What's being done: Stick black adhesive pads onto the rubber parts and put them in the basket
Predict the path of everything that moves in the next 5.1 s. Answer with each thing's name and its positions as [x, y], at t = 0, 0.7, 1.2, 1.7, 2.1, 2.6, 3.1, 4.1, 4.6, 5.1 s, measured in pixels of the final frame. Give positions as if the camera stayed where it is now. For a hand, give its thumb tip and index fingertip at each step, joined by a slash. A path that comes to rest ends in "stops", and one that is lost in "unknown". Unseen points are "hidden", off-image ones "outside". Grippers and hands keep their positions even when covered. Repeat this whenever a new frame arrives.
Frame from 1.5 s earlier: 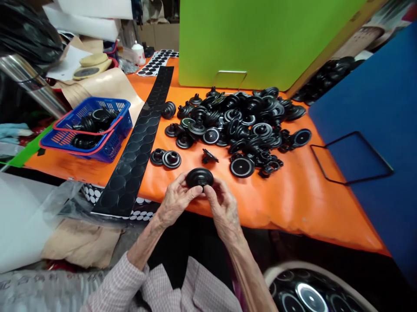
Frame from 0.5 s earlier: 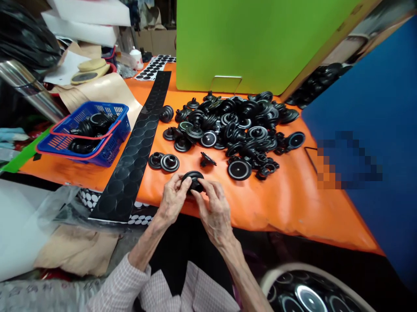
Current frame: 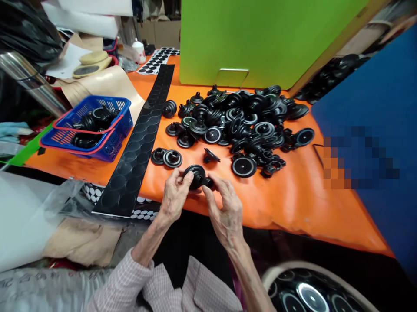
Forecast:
black round rubber part: [194, 177] [194, 178] [196, 180] [185, 144] [182, 150] stops
black round rubber part: [211, 156] [211, 156] [211, 156] [212, 154] [201, 180] [200, 181] [201, 185] [207, 186] [193, 151] [190, 157]
black round rubber part: [244, 166] [244, 166] [244, 166] [244, 166] [244, 166] [244, 166] [244, 166] [244, 166] [244, 167] [203, 179]
small black ring: hidden hidden hidden hidden hidden [259, 188] [236, 190] hidden hidden hidden
left hand: [195, 172]/[191, 175] [201, 181]/[195, 175] [198, 185]/[196, 178] [189, 156]/[178, 144] [201, 175]/[204, 175] [197, 176]/[201, 176] [202, 181]/[204, 181] [212, 196]/[211, 184] [205, 162]/[196, 150] [203, 176]/[207, 177]
right hand: [206, 187]/[205, 174] [202, 189]/[203, 174] [201, 185]/[201, 181] [216, 157]/[213, 159] [260, 175]/[254, 173] [256, 187]/[254, 183] [234, 194]/[233, 186] [212, 192]/[209, 188] [251, 167]/[252, 169] [240, 159]/[240, 156]

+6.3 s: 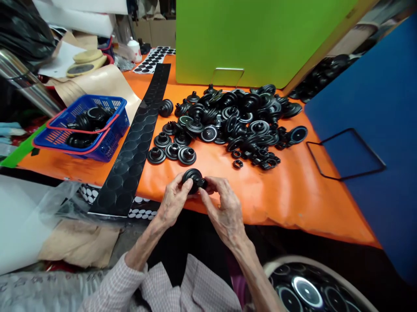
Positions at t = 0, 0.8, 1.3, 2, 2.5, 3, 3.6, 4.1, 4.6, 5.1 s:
black round rubber part: [192, 180] [200, 175] [201, 141] [201, 141] [201, 141] [201, 141] [201, 141] [201, 141] [201, 141] hidden
black round rubber part: hidden hidden hidden [254, 149] [207, 155] [189, 174] [198, 181] [199, 182] [199, 183] [183, 155]
black round rubber part: hidden hidden hidden hidden [259, 142] [247, 144] [247, 144] [247, 144] [247, 144] [243, 144]
small black ring: hidden hidden hidden hidden [232, 170] [220, 187] [217, 185] hidden hidden hidden
left hand: [196, 179]/[199, 176] [203, 178]/[202, 173] [188, 159]/[182, 153] [216, 172]/[214, 170] [209, 155]/[202, 157] [189, 167]/[187, 170] [202, 178]/[199, 176] [208, 185]/[203, 178] [204, 183]/[202, 175] [185, 159]/[176, 148]
right hand: [202, 189]/[201, 180] [206, 181]/[201, 179] [238, 150]/[229, 143] [260, 152]/[261, 155] [257, 149]/[255, 152] [225, 178]/[220, 179] [213, 190]/[212, 180] [209, 192]/[209, 177] [207, 184]/[204, 182] [246, 147]/[247, 144]

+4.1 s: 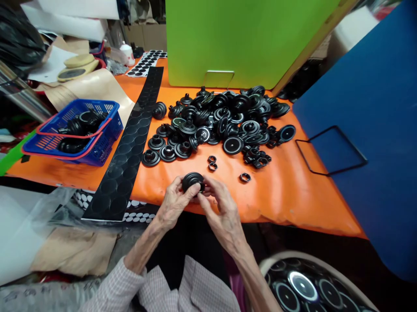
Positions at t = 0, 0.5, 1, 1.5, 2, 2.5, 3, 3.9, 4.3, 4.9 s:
black round rubber part: [192, 183] [192, 184] [176, 158] stops
black round rubber part: [233, 145] [233, 145] [234, 145] [188, 180] [185, 181] [186, 182] [190, 182] [188, 159] [189, 155] [189, 155]
black round rubber part: [203, 135] [203, 135] [203, 135] [203, 135] [203, 135] [203, 135] [203, 135] [206, 133] [202, 166] [184, 173]
small black ring: [212, 166] [212, 166] [212, 166] [213, 166] [218, 177] [200, 186] hidden hidden hidden hidden
left hand: [201, 185]/[196, 179] [197, 184]/[195, 176] [179, 161]/[170, 150] [187, 175]/[190, 177] [186, 176]/[189, 177] [190, 180]/[193, 177] [197, 186]/[197, 177] [192, 165]/[181, 150] [201, 186]/[200, 167] [188, 177]/[189, 171]
right hand: [202, 192]/[203, 178] [200, 185]/[198, 183] [237, 147]/[239, 145] [211, 166]/[211, 165] [218, 177]/[214, 175] [196, 189]/[193, 179] [197, 186]/[195, 181] [204, 131]/[204, 133] [209, 170]/[207, 171] [212, 160]/[207, 157]

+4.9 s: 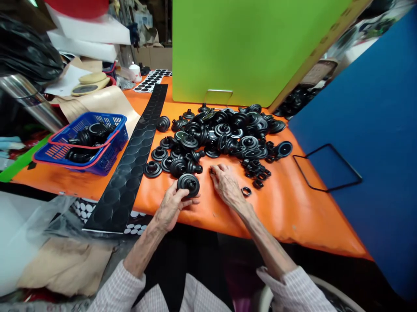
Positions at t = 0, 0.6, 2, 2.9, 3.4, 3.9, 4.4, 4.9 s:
black round rubber part: [188, 185] [195, 191] hidden hidden hidden hidden hidden hidden
black round rubber part: hidden hidden [243, 147] [202, 197] [203, 199] [206, 199] [208, 201] [210, 176]
small black ring: [212, 171] [207, 196] hidden hidden hidden hidden hidden hidden
small black ring: [246, 192] [246, 192] [246, 192] [236, 195] [239, 198] [217, 205] hidden hidden
left hand: [192, 189]/[193, 183] [201, 196]/[202, 188] [186, 160]/[181, 153] [203, 192]/[207, 196] [207, 196]/[207, 195] [211, 200]/[211, 195] [216, 207]/[213, 197] [218, 178]/[215, 177]
right hand: [215, 173]/[210, 170] [204, 202]/[200, 189] [242, 142]/[238, 150] [241, 191]/[234, 195] [237, 202]/[234, 195] [214, 210]/[213, 198] [214, 206]/[212, 201] [229, 166]/[228, 162]

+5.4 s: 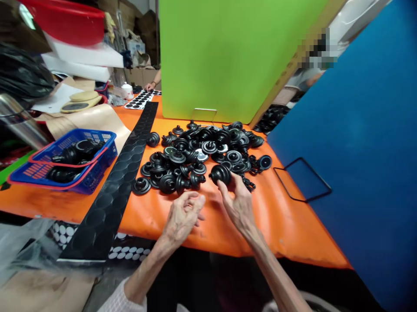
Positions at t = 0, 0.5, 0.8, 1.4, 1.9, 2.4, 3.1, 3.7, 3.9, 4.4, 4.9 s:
black round rubber part: [217, 174] [194, 224] [186, 216] [185, 212] [185, 232] [177, 218] [185, 219] [186, 219] [190, 220] [187, 201] [186, 191]
black round rubber part: [223, 176] [202, 223] [193, 216] [193, 214] [228, 206] [205, 197] [205, 197] [205, 197] [205, 197] [205, 197] [207, 204]
small black ring: hidden hidden hidden [245, 199] [245, 199] [244, 199] [209, 222] hidden hidden hidden hidden
left hand: [205, 197]/[200, 195] [198, 222]/[201, 208] [187, 218]/[191, 201] [183, 216]/[189, 200] [179, 226]/[186, 209] [174, 202]/[179, 211] [188, 216]/[190, 213] [195, 224]/[193, 214] [196, 229]/[194, 213] [197, 202]/[188, 193] [204, 219]/[198, 201]
right hand: [219, 183]/[222, 174] [200, 231]/[202, 216] [190, 225]/[194, 211] [185, 222]/[194, 209] [206, 201]/[217, 197] [240, 201]/[240, 204] [211, 225]/[211, 217] [200, 227]/[199, 212] [196, 225]/[195, 219] [219, 194]/[216, 192] [212, 206]/[207, 201]

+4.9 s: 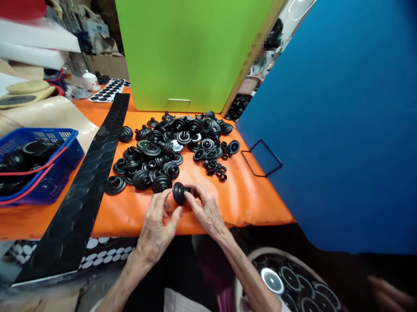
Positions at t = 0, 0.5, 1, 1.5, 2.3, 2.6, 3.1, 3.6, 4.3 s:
black round rubber part: [180, 193] [165, 211] [160, 212] [161, 213] [165, 209] [166, 206] [158, 200] [164, 205] [160, 183]
small black ring: [223, 178] [224, 178] [197, 199] [177, 213] hidden hidden hidden hidden hidden
left hand: [177, 208]/[171, 191] [174, 214]/[165, 196] [167, 215]/[160, 201] [167, 217]/[161, 201] [168, 217]/[165, 200] [168, 211]/[166, 194] [166, 213]/[162, 194] [167, 215]/[168, 199] [159, 177]/[158, 168]
right hand: [184, 194]/[181, 190] [220, 179]/[220, 177] [197, 205]/[198, 205] [179, 217]/[179, 208] [172, 214]/[171, 205] [171, 209]/[170, 206] [168, 207]/[166, 196] [167, 209]/[170, 204] [198, 158]/[197, 153]

